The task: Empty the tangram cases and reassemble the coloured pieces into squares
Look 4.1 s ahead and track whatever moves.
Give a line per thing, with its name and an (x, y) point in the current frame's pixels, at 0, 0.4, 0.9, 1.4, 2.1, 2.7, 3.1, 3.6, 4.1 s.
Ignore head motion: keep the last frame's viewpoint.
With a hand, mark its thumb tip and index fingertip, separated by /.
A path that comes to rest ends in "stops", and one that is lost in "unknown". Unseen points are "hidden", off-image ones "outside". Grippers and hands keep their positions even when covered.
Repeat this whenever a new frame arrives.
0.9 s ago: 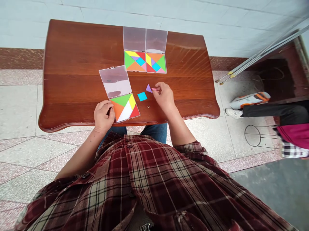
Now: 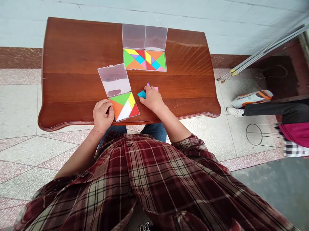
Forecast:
blue square piece: (142, 94) (138, 97) (124, 111) stops
right hand: (141, 98)/(143, 91) (139, 103)/(137, 95) (125, 115)/(124, 107) (137, 102)/(132, 99) (131, 107)/(128, 108) (132, 107)/(128, 106) (125, 114)/(123, 111) (134, 104)/(132, 101) (144, 88)/(146, 85)

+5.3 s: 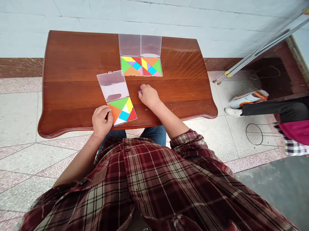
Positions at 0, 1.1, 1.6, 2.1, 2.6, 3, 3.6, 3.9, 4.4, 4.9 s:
small pink triangle piece: hidden (154, 101) (150, 101) (125, 108) stops
small purple triangle piece: (141, 92) (141, 93) (141, 93) (141, 93) (141, 93) (141, 93) (141, 93) (144, 94) (123, 119) (119, 123)
right hand: (142, 92)/(142, 89) (153, 98)/(155, 98) (148, 101)/(148, 99) (125, 112)/(125, 109) (123, 112)/(123, 106) (131, 107)/(128, 106) (141, 97)/(140, 94) (142, 99)/(143, 93) (126, 116)/(126, 116) (122, 119)/(120, 121)

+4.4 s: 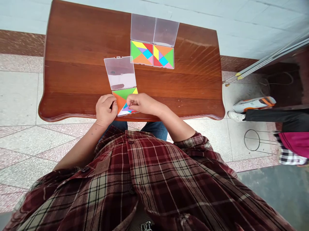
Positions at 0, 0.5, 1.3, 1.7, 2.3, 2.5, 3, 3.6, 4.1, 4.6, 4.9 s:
clear plastic tangram case: (124, 89) (124, 89) (124, 89) (124, 89) (124, 89) (124, 89) (123, 87) (107, 44) (116, 41) stops
blue square piece: (127, 107) (127, 107) (127, 107) (127, 107) (127, 107) (127, 107) (129, 105) (113, 63) (116, 58) (116, 61) (116, 60)
small pink triangle piece: (131, 100) (131, 100) (131, 100) (131, 100) (131, 100) (131, 100) (131, 99) (115, 56) (120, 53) (120, 56) (120, 55)
small purple triangle piece: (128, 110) (122, 114) (124, 112) (124, 112) (124, 112) (124, 112) (123, 111) (108, 69) (110, 61) stops
left hand: (114, 103)/(117, 102) (115, 103)/(118, 102) (120, 109)/(119, 99) (119, 111)/(118, 98) (109, 96)/(110, 91) (108, 82)/(104, 74) (110, 80)/(109, 71) (90, 30)/(89, 31) (103, 20)/(102, 25) (98, 26)/(96, 23) (101, 26)/(98, 23)
right hand: (131, 107)/(130, 107) (126, 110)/(124, 112) (156, 102)/(154, 102) (155, 102)/(152, 103) (156, 100)/(154, 101) (156, 99)/(154, 100) (154, 99)/(153, 99) (154, 105)/(151, 106) stops

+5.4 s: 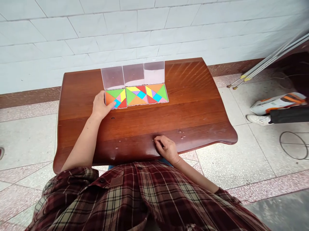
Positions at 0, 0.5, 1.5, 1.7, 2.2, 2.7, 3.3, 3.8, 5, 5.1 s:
left hand: (115, 103)/(107, 93) (115, 107)/(108, 95) (111, 104)/(105, 95) (108, 102)/(103, 94) (98, 101)/(97, 95) (99, 108)/(101, 102) (102, 110)/(104, 105) stops
right hand: (157, 141)/(155, 142) (157, 140)/(154, 141) (156, 138)/(153, 138) (156, 138)/(153, 138) (156, 137)/(153, 137) (156, 137)/(153, 138) (156, 138)/(154, 138) (157, 138)/(154, 138) (162, 105)/(160, 99) (162, 105)/(159, 100)

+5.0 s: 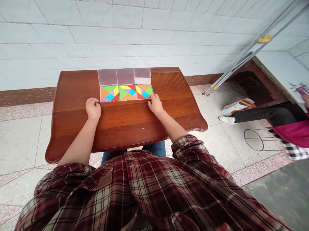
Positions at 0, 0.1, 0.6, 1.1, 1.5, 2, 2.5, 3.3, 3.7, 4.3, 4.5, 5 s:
clear plastic tangram case: (143, 85) (144, 85) (145, 86) (150, 105) (138, 116) (130, 116) (124, 118) stops
blue square piece: (145, 95) (145, 95) (147, 97) (149, 117) (139, 130) (132, 129) (128, 132) stops
small purple triangle piece: (142, 91) (143, 91) (144, 94) (146, 112) (136, 126) (129, 125) (123, 128) stops
yellow parallelogram piece: (139, 90) (139, 90) (140, 92) (142, 110) (132, 124) (124, 123) (119, 127) stops
left hand: (96, 105)/(99, 103) (96, 105)/(98, 103) (96, 105)/(98, 103) (100, 107)/(101, 105) (123, 118)/(123, 112) (118, 114)/(117, 108) (113, 117)/(114, 114) (113, 118)/(113, 116) (113, 118)/(114, 115) (113, 117)/(114, 115) (113, 117)/(114, 116) (114, 118)/(115, 118)
right hand: (149, 102)/(148, 98) (149, 102)/(147, 99) (151, 102)/(149, 101) (152, 123)/(150, 123) (144, 136)/(142, 136) (137, 135)/(136, 135) (133, 137)/(132, 137) (131, 137)/(131, 137) (133, 134)/(132, 135) (127, 136)/(129, 128) stops

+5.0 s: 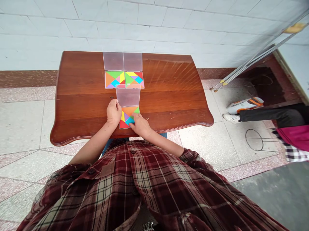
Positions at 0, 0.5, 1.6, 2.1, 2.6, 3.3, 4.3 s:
blue square piece: (129, 121) (128, 122) (156, 106) stops
small purple triangle piece: (126, 117) (126, 117) (126, 117) (128, 115) (138, 111) (152, 106) (153, 107)
right hand: (131, 124)/(131, 117) (131, 123)/(133, 123) (131, 119)/(127, 115) (129, 116)/(126, 114) (125, 113)/(122, 115) (151, 106)/(149, 103) (124, 116)/(124, 107)

